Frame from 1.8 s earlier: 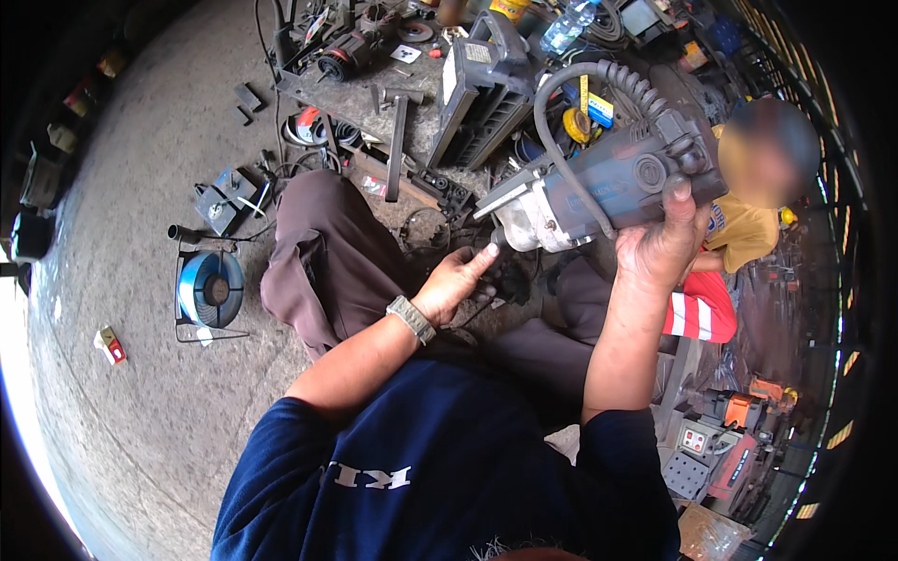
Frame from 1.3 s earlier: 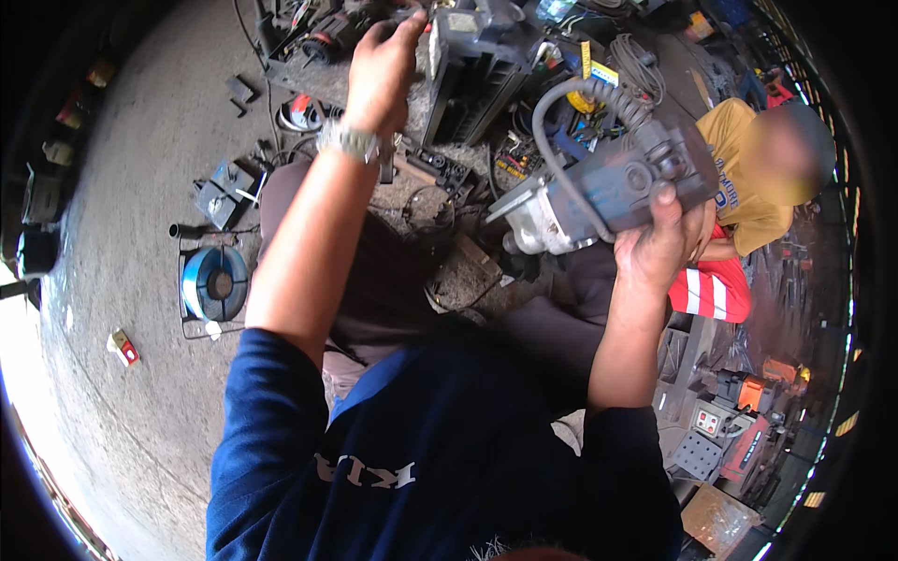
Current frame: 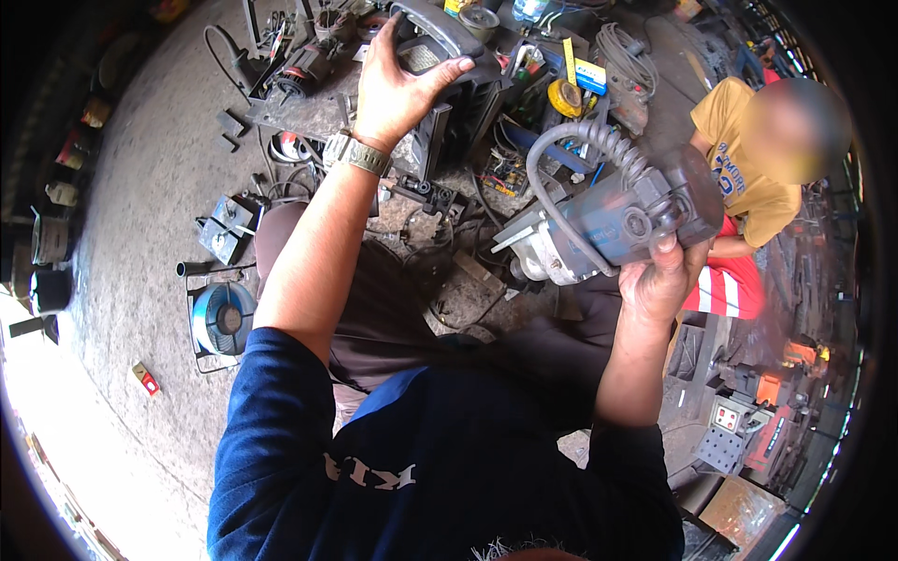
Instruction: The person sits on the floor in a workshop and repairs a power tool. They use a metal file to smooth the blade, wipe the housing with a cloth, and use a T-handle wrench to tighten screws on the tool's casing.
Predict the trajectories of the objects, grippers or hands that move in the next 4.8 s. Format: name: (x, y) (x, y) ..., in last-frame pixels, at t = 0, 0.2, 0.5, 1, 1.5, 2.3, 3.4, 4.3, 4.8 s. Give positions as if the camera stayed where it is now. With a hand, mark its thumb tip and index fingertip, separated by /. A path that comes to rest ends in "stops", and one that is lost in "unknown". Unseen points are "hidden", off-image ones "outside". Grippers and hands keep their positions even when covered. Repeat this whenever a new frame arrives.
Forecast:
blue-grey drill motor with silver gearbox and cord: (615, 217) (626, 211) (632, 185) (622, 143) (614, 94) (632, 73) (626, 58) (632, 64) (625, 86)
left hand: (458, 61)/(403, 19) (463, 70)/(391, 22) (460, 201)/(453, 202) (515, 197)/(524, 186) (516, 169)/(521, 163) (532, 138)/(542, 124) (519, 127)/(528, 112) (523, 133)/(524, 138) (516, 137)/(522, 128)
right hand: (662, 236)/(683, 170) (691, 225)/(703, 162) (733, 194)/(730, 126) (726, 129)/(716, 61) (713, 56)/(713, 11) unknown

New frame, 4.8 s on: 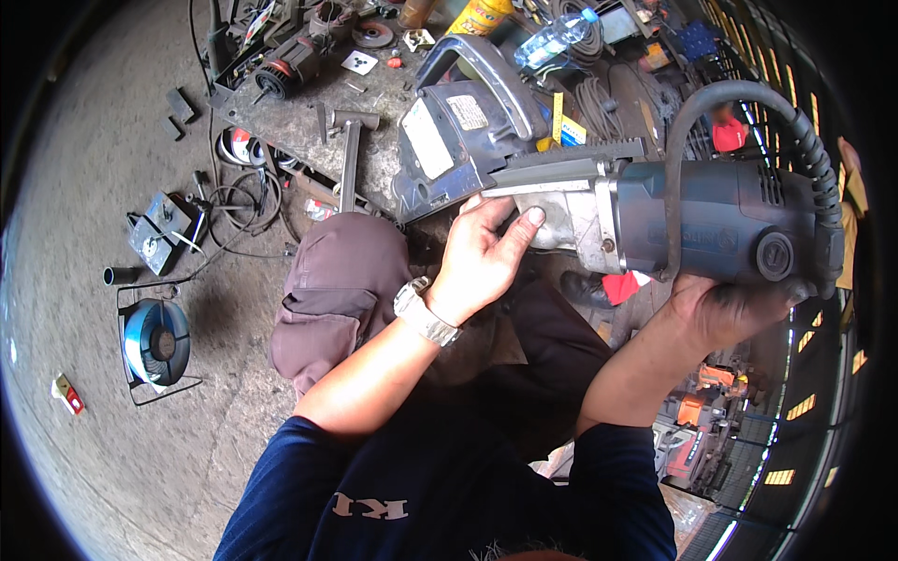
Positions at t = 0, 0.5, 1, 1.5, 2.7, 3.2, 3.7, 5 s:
blue-grey drill motor with silver gearbox and cord: (666, 217) (654, 177) (613, 171) (561, 167) (529, 181) (507, 180) (510, 188) (506, 206)
left hand: (536, 216)/(536, 202) (521, 207)/(529, 191) (484, 207)/(492, 195) (440, 212)/(450, 199) (437, 209)/(432, 202) (437, 215)/(432, 211) (437, 201)/(443, 195) (595, 123)/(606, 69)
right hand: (797, 295)/(811, 218) (778, 217)/(763, 141) (702, 195)/(721, 131) (595, 198)/(635, 142) (546, 204)/(594, 158) (570, 146)/(601, 105) (565, 133)/(567, 122) (611, 232)/(614, 215)

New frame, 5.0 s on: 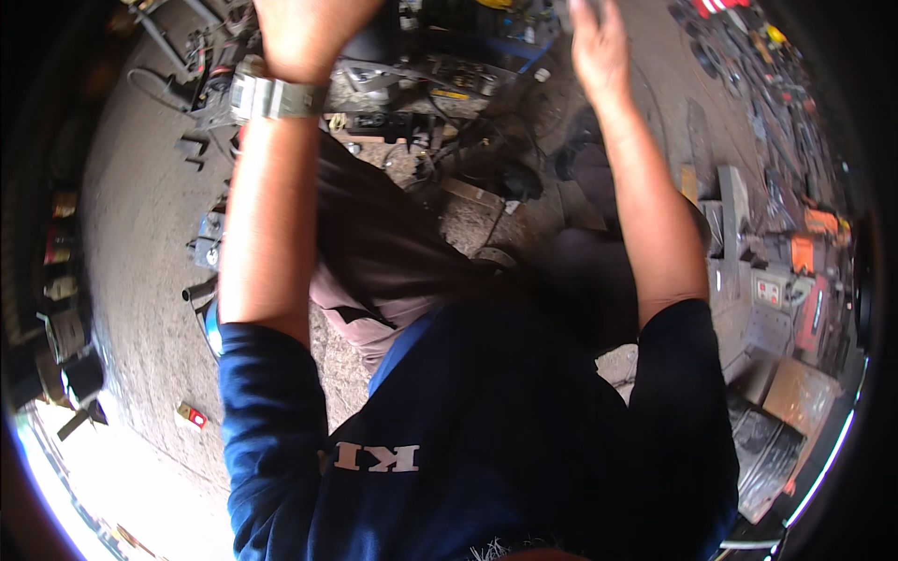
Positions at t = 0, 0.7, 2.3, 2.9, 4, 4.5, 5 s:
blue-grey drill motor with silver gearbox and cord: (372, 31) (374, 26) outside (341, 12) (304, 16) stops
dark drill stand housing with carry handle: (354, 27) (354, 27) (354, 27) (354, 27) (354, 27) (354, 27) outside
left hand: outside outside outside (399, 15)/(234, 30) (359, 22)/(213, 16) (384, 35)/(243, 26) (364, 20)/(264, 12)
right hand: (569, 15)/(573, 5) (521, 173)/(540, 150) (498, 148)/(489, 125) (496, 147)/(482, 121) (456, 82)/(452, 69) (399, 25)/(407, 7) outside

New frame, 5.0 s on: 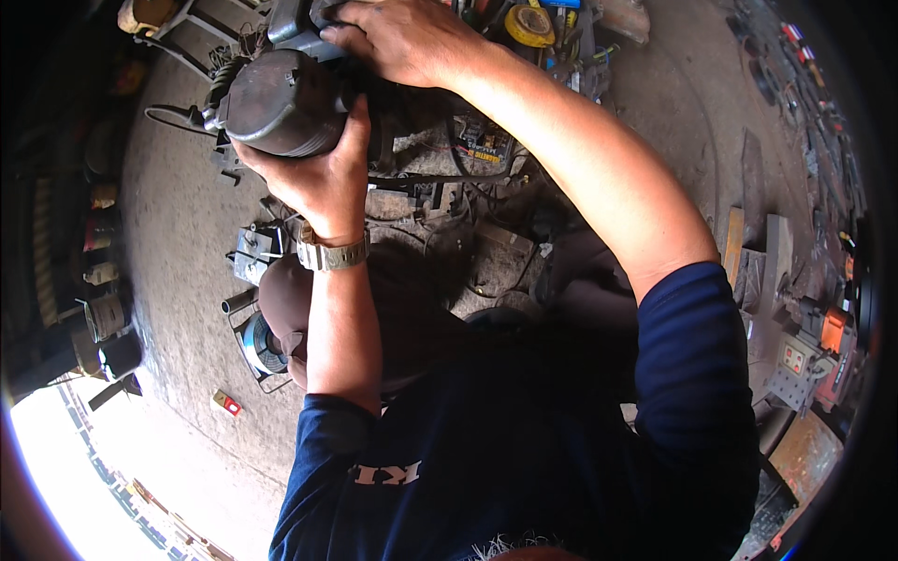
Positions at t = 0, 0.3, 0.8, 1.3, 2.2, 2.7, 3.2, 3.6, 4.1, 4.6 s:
blue-grey drill motor with silver gearbox and cord: (292, 109) (288, 108) (284, 98) (271, 117) (263, 112) (265, 105) (242, 142) (286, 118) (301, 111) (304, 107)
dark drill stand housing with carry handle: (337, 39) (333, 38) (332, 27) (338, 35) (339, 41) (343, 42) (355, 43) (360, 44) stops
left hand: (361, 102)/(242, 109) (363, 103)/(235, 113) (361, 94)/(244, 100) (368, 104)/(235, 112) (361, 109)/(238, 116) (362, 108)/(238, 110) (290, 146)/(224, 132) (277, 159)/(302, 129) (303, 160)/(322, 136) (306, 159)/(322, 137)
right hand: (331, 34)/(346, 28) (338, 34)/(342, 19) (340, 37)/(336, 20) (403, 86)/(422, 98) outside outside outside outside (289, 4)/outside (260, 2)/outside

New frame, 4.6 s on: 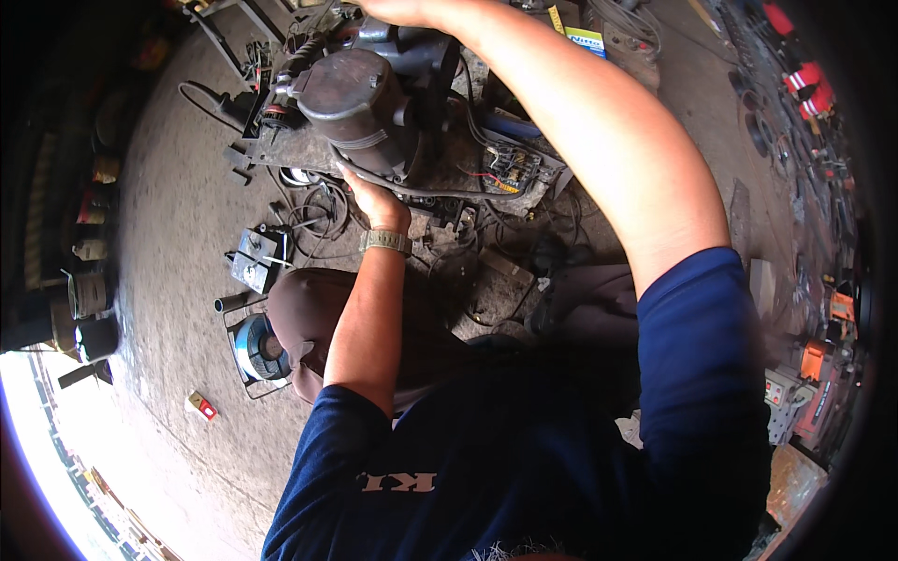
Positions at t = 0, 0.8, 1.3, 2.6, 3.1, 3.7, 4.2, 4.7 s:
three-spoke metal feed handle with pinion shaft: (272, 259) (272, 259) (272, 259) (289, 245) (229, 249) (187, 258) (512, 276) (593, 224)
left hand: (340, 165)/(355, 147) (179, 130)/(196, 113) (304, 241)/(310, 246) (293, 247)/(295, 248) (240, 247)/(242, 245) (208, 257)/(208, 240) (522, 270)/(524, 253) (576, 272)/(572, 242)
right hand: (345, 1)/(357, 3) (582, 238)/(579, 213) (595, 249)/(596, 229) (610, 252)/(609, 238) (588, 242)/(593, 219) (558, 226)/(551, 204) (523, 306)/(530, 250) (584, 223)/(584, 194)

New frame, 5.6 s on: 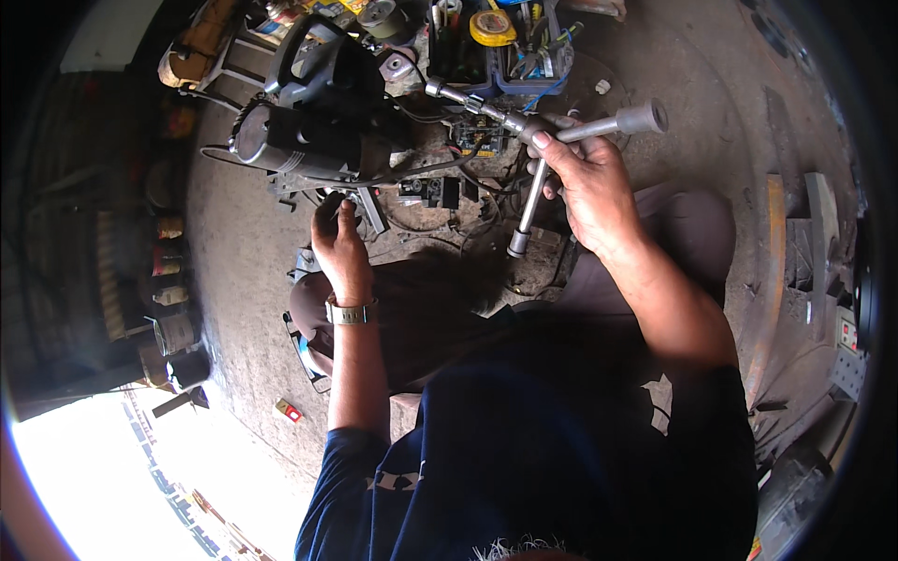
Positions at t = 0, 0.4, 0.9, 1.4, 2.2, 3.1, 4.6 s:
blue-grey drill motor with silver gearbox and cord: (306, 143) (306, 143) (289, 140) (292, 143) (302, 133) (282, 128) (304, 127)
three-spoke metal feed handle with pinion shaft: (536, 132) (553, 133) (557, 130) (566, 127) (566, 131) (558, 135) (569, 133)
left hand: (344, 203)/(340, 195) (337, 186)/(316, 183) (304, 156)/(250, 146) (304, 148)/(229, 113) (351, 126)/(268, 156) (320, 131)/(275, 125) (354, 169)/(359, 169)
right hand: (536, 136)/(536, 138) (552, 134)/(549, 127) (561, 129)/(560, 120) (572, 124)/(568, 116) (571, 123)/(568, 115) (566, 130)/(563, 123) (576, 128)/(571, 123)

